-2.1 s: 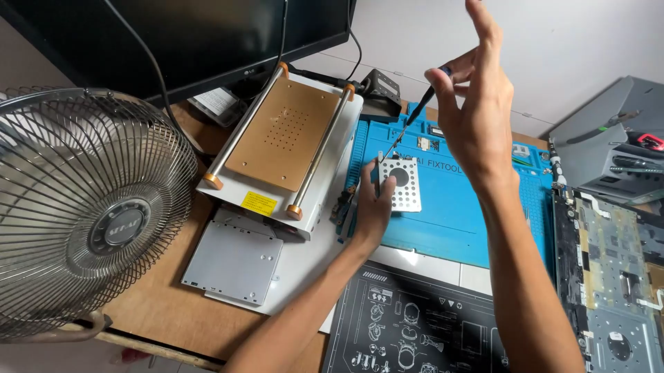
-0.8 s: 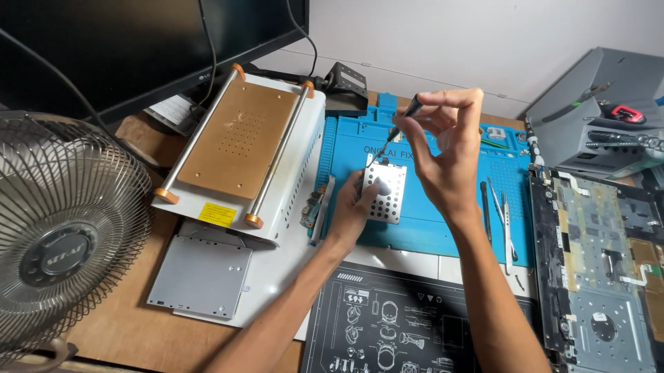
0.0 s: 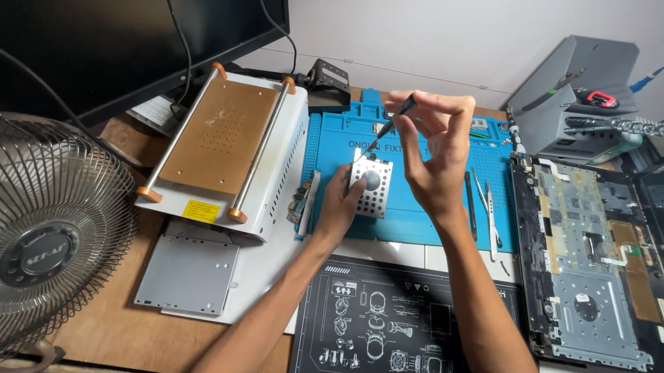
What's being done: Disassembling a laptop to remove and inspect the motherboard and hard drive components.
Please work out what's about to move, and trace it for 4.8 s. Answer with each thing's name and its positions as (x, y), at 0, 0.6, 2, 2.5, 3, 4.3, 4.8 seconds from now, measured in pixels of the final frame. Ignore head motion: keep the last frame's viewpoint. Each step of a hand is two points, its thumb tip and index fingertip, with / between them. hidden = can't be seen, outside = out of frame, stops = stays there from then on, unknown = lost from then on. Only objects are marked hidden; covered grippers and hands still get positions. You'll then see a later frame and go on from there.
hard drive in perforated metal caddy: (370, 188) (368, 187) (353, 172) (353, 172) (352, 172) (383, 202) (367, 201)
black screwdriver with blue cap: (388, 126) (388, 127) (404, 142) (399, 145) (402, 145) (461, 118) (490, 104)
left hand: (367, 177)/(366, 163) (366, 177)/(367, 163) (359, 177)/(342, 159) (356, 176)/(340, 162) (356, 175)/(340, 162) (384, 186)/(366, 152) (371, 178)/(362, 153)
right hand: (393, 116)/(417, 97) (395, 122)/(418, 98) (412, 134)/(433, 104) (406, 131)/(422, 111) (408, 129)/(424, 110) (467, 117)/(470, 104) (504, 94)/(511, 86)

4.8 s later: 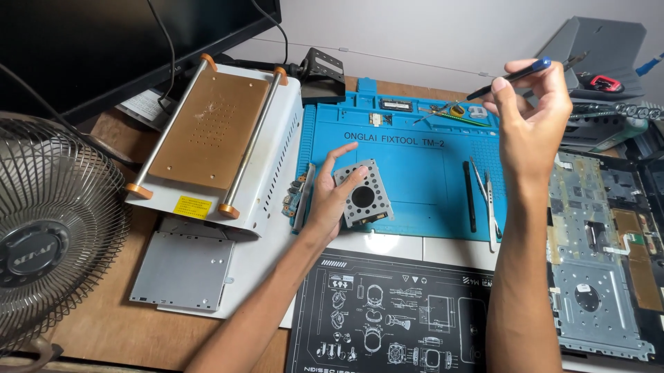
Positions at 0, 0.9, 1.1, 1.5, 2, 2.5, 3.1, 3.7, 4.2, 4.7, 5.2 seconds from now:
black screwdriver with blue cap: (488, 90) (432, 119) (432, 118) (427, 120) (426, 117) (413, 118) (405, 126) (411, 122) (409, 121) (413, 122) (415, 124)
left hand: (365, 170)/(356, 145) (374, 175)/(377, 175) (374, 175)/(370, 179) (373, 175)/(370, 180) (377, 177)/(371, 169) (373, 177)/(364, 151) stops
right hand: (501, 79)/(509, 70) (448, 95)/(454, 83) (448, 96)/(454, 82) (442, 100)/(448, 87) (440, 102)/(461, 85) (421, 109)/(451, 78) (399, 118)/(439, 90) (416, 106)/(448, 86) (422, 105)/(444, 84) (423, 101)/(453, 87) (419, 103)/(458, 90)

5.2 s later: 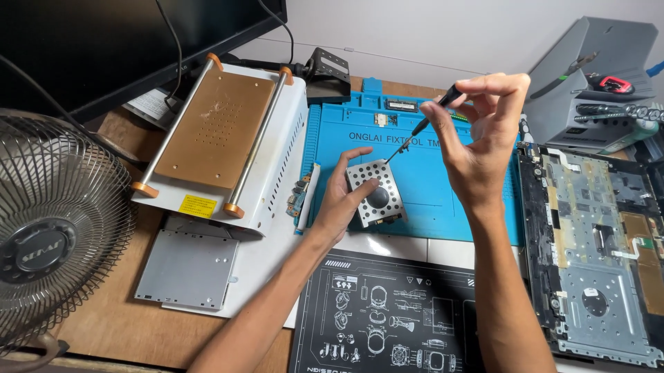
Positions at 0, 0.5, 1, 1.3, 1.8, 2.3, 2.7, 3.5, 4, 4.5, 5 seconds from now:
hard drive in perforated metal caddy: (375, 194) (375, 194) (375, 194) (375, 194) (375, 193) (374, 194) (375, 192) (366, 175) (394, 192) (375, 196) (376, 199)
black screwdriver with blue cap: (422, 124) (419, 123) (417, 119) (418, 120) (416, 120) (420, 119) (443, 114) (466, 97) (472, 95) (468, 96) (463, 99)
left hand: (381, 180)/(372, 151) (379, 180)/(371, 151) (381, 180)/(371, 151) (380, 182)/(371, 151) (381, 181)/(371, 151) (381, 181)/(368, 147) (379, 181)/(362, 149) (372, 175)/(360, 152) (389, 192)/(378, 149) (382, 184)/(380, 170) (386, 185)/(382, 179)
right hand: (426, 103)/(466, 90) (431, 100)/(460, 85) (437, 97)/(455, 79) (433, 99)/(456, 81) (424, 103)/(450, 77) (424, 103)/(428, 102) (457, 90)/(470, 99) (490, 75)/(499, 81) (495, 73)/(502, 82) (489, 74)/(497, 81) (485, 76)/(496, 85)

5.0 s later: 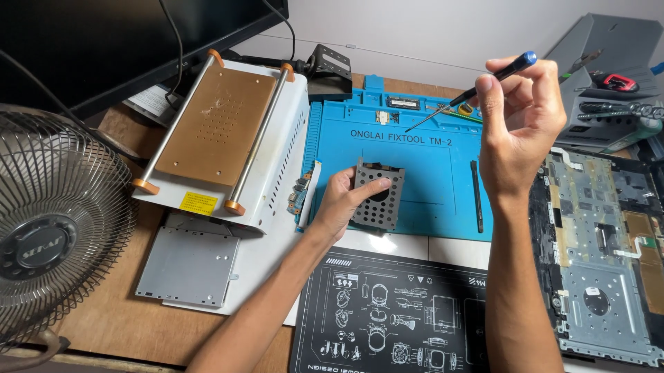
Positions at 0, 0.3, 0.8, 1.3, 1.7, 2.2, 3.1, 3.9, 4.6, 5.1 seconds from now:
black screwdriver with blue cap: (467, 95) (465, 92) (454, 102) (457, 103) (476, 108) (442, 119) (441, 120) (434, 121) (428, 120) (427, 120)
left hand: (387, 183)/(384, 176) (384, 177)/(385, 167) (377, 175)/(360, 139) (380, 174)/(373, 135) (384, 177)/(388, 163) (392, 185)/(393, 177) (391, 184)/(389, 182) (381, 177)/(386, 173) (374, 169)/(385, 175) (374, 168)/(385, 175)
right hand: (489, 72)/(500, 82) (482, 71)/(487, 69) (463, 97)/(456, 90) (466, 97)/(459, 88) (500, 67)/(499, 88) (461, 83)/(458, 95) (462, 83)/(461, 99) (459, 84)/(463, 99) (452, 88)/(449, 89) (450, 87)/(449, 91)

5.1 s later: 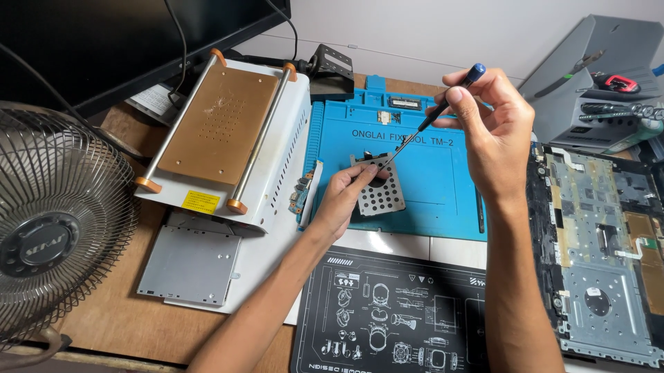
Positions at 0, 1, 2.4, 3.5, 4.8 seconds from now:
left hand: (375, 168)/(386, 174) (377, 169)/(385, 176) (390, 182)/(389, 178) (353, 153)/(364, 135) (380, 173)/(362, 134)
right hand: (453, 87)/(451, 90) (453, 87)/(454, 94) (433, 99)/(447, 86) (441, 94)/(463, 73) (424, 105)/(447, 80)

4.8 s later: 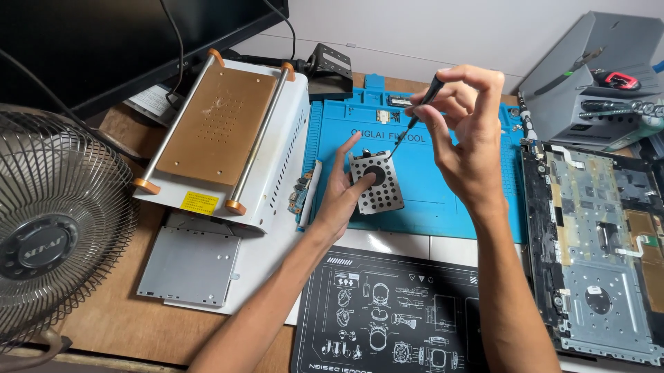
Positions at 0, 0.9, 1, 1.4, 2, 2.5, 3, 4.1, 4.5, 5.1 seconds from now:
right hand: (422, 104)/(445, 78) (428, 97)/(450, 74) (425, 98)/(460, 75) (430, 92)/(457, 68) (438, 91)/(461, 64) (435, 95)/(455, 63) (429, 98)/(465, 67) (434, 97)/(462, 70) (431, 99)/(454, 67) (435, 97)/(472, 67)

